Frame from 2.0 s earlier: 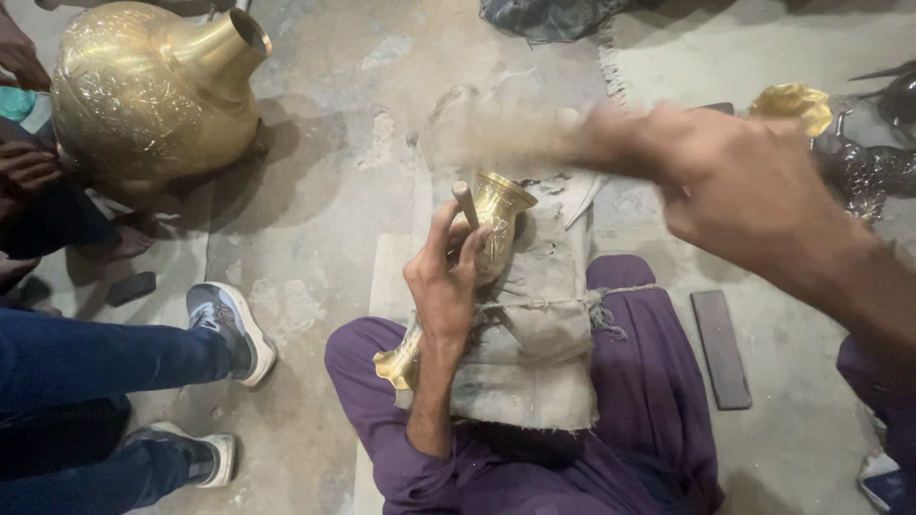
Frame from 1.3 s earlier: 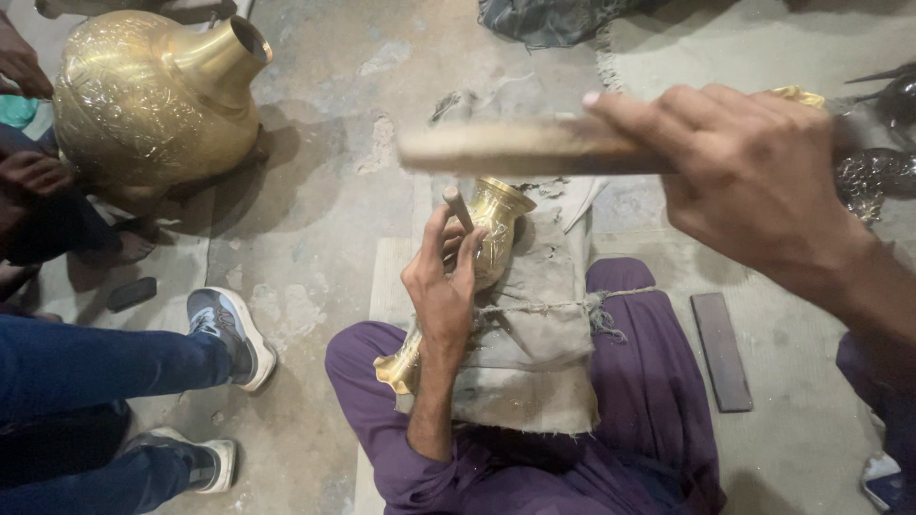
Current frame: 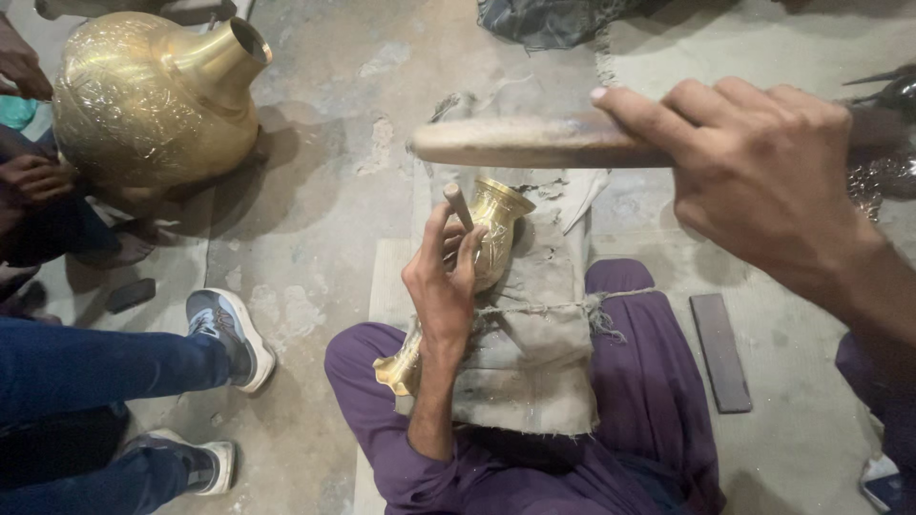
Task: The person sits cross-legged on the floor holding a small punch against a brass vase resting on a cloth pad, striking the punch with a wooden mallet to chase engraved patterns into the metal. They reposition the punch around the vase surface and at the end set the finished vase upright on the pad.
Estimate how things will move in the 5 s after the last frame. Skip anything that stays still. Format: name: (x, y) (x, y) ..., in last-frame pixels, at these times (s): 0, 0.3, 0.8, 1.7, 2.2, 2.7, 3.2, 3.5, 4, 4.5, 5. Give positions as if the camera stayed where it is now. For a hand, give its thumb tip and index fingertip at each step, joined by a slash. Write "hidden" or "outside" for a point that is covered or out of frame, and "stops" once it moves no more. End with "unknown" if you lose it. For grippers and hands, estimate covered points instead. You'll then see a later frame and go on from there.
long wooden mallet stick: (651, 140) (649, 145) (664, 146) (601, 128) (649, 135) (673, 152) (659, 147) (651, 138) (681, 153) (665, 145) (665, 148)
right hand: (677, 134)/(615, 104) (657, 133)/(593, 115) (661, 130)/(602, 122) (648, 143)/(602, 91) (655, 136)/(607, 108) (681, 143)/(623, 129) (664, 135)/(594, 124) (656, 138)/(601, 110) (686, 158)/(616, 132) (668, 131)/(604, 119) (669, 147)/(611, 124)

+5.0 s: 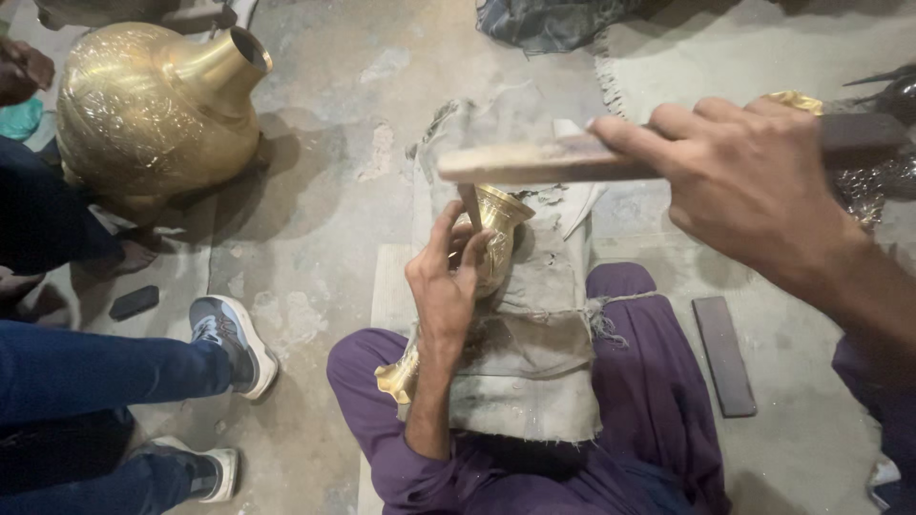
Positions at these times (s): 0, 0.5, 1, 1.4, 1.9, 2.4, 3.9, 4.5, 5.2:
long wooden mallet stick: (666, 152) (653, 146) (670, 150) (618, 119) (669, 155) (654, 145) (535, 146) (526, 145) (589, 230)
small metal punch: (471, 207) (469, 207) (471, 207) (475, 206) (472, 209) (472, 206) (355, 299) (363, 295) (407, 291)
left hand: (484, 238)/(461, 198) (484, 232)/(460, 195) (486, 233)/(461, 196) (488, 235)/(468, 197) (485, 236)/(465, 198) (488, 235)/(463, 196) (379, 296)/(344, 288) (385, 295)/(347, 284) (431, 297)/(390, 273)
right hand: (669, 151)/(611, 128) (674, 144)/(620, 118) (675, 146)/(610, 127) (658, 166)/(636, 96) (673, 171)/(616, 134) (682, 152)/(632, 112) (509, 187)/(525, 129) (506, 182)/(524, 141) (551, 305)/(556, 290)

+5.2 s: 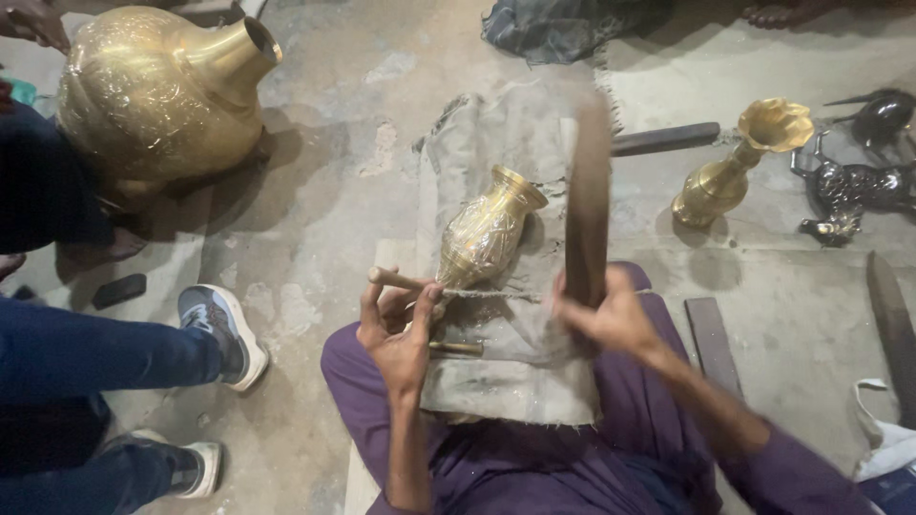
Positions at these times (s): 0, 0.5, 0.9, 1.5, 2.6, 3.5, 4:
long wooden mallet stick: (587, 229) (558, 119) (559, 123) (578, 229) (541, 153) (629, 149) (638, 147)
small metal punch: (406, 283) (394, 289) (398, 275) (438, 235) (448, 236) (453, 234) (456, 234)
left hand: (430, 290)/(390, 265) (418, 298)/(380, 274) (422, 285)/(385, 259) (467, 248)/(423, 220) (474, 247)/(443, 225) (474, 244)/(441, 218) (476, 245)/(447, 223)
right hand: (548, 301)/(553, 287) (517, 187)/(538, 168) (540, 201)/(552, 158) (625, 274)/(598, 202) (577, 152)/(523, 117) (611, 148)/(551, 128) (603, 151)/(548, 126)

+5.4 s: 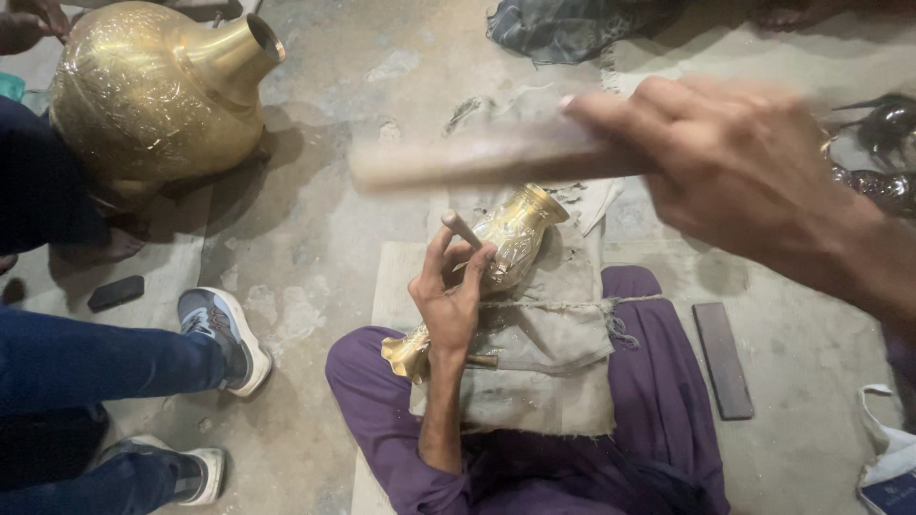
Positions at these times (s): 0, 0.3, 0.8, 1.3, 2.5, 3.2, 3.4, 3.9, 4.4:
long wooden mallet stick: (587, 147) (580, 135) (596, 152) (650, 139) (585, 119) (681, 151) (667, 150) (679, 152) (679, 166)
right hand: (627, 150)/(586, 110) (658, 163)/(594, 125) (652, 150)/(601, 106) (650, 140)/(594, 118) (660, 138)/(595, 113) (694, 152)/(639, 127) (676, 150)/(631, 119) (665, 150)/(608, 117) (679, 170)/(631, 127)

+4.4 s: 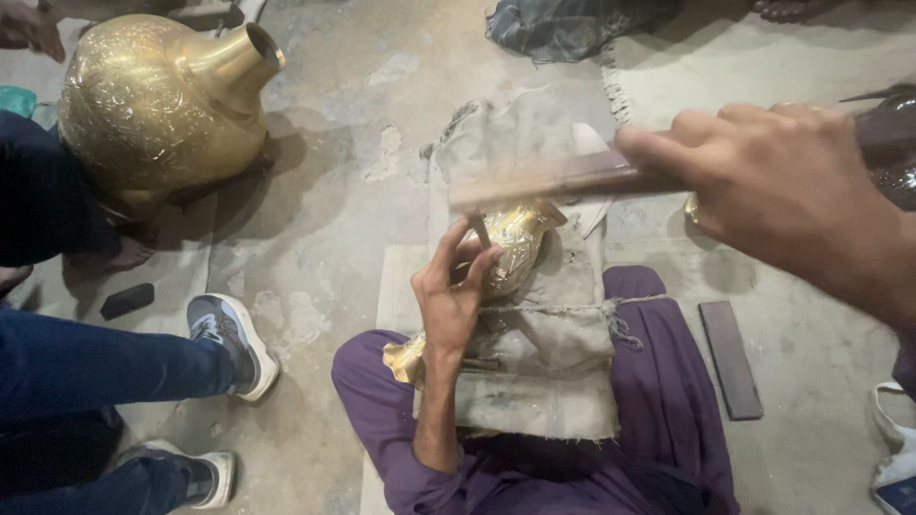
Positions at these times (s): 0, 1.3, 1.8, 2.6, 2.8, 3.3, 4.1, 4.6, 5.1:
long wooden mallet stick: (680, 164) (685, 162) (674, 150) (686, 160) (682, 150) (616, 117) (687, 149) (660, 148) (678, 135)
right hand: (680, 169)/(630, 127) (686, 178)/(634, 129) (687, 160)/(626, 119) (693, 176)/(637, 130) (700, 151)/(645, 119) (673, 146)/(615, 124) (695, 150)/(648, 116) (682, 156)/(630, 122) (697, 132)/(648, 104)

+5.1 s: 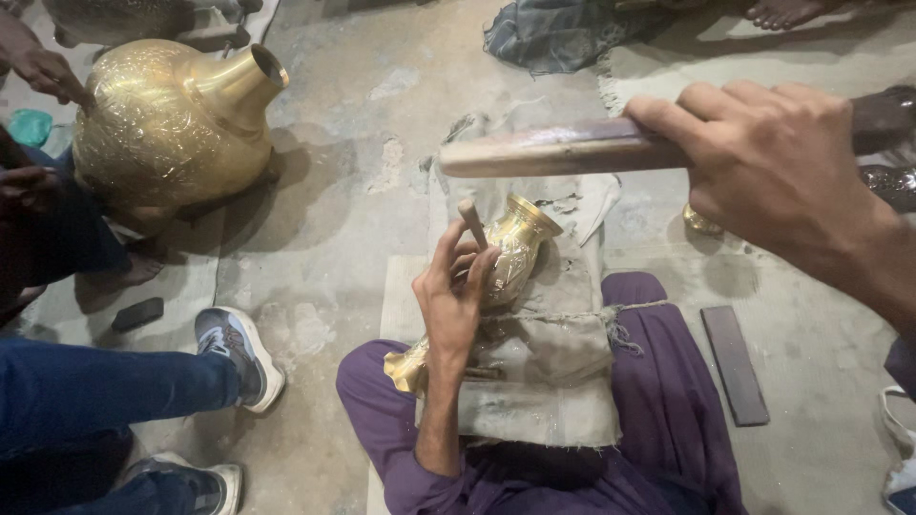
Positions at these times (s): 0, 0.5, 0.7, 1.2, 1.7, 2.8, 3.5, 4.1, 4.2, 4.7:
long wooden mallet stick: (673, 143) (676, 154) (626, 129) (678, 159) (670, 167) (634, 138) (669, 146) (682, 152) (657, 145) (681, 151)
right hand: (691, 140)/(642, 113) (671, 151)/(618, 124) (682, 174)/(619, 129) (688, 159)/(631, 126) (688, 176)/(633, 131) (678, 177)/(648, 118) (668, 153)/(629, 118) (706, 159)/(657, 121) (697, 158)/(655, 107) (684, 153)/(641, 126)

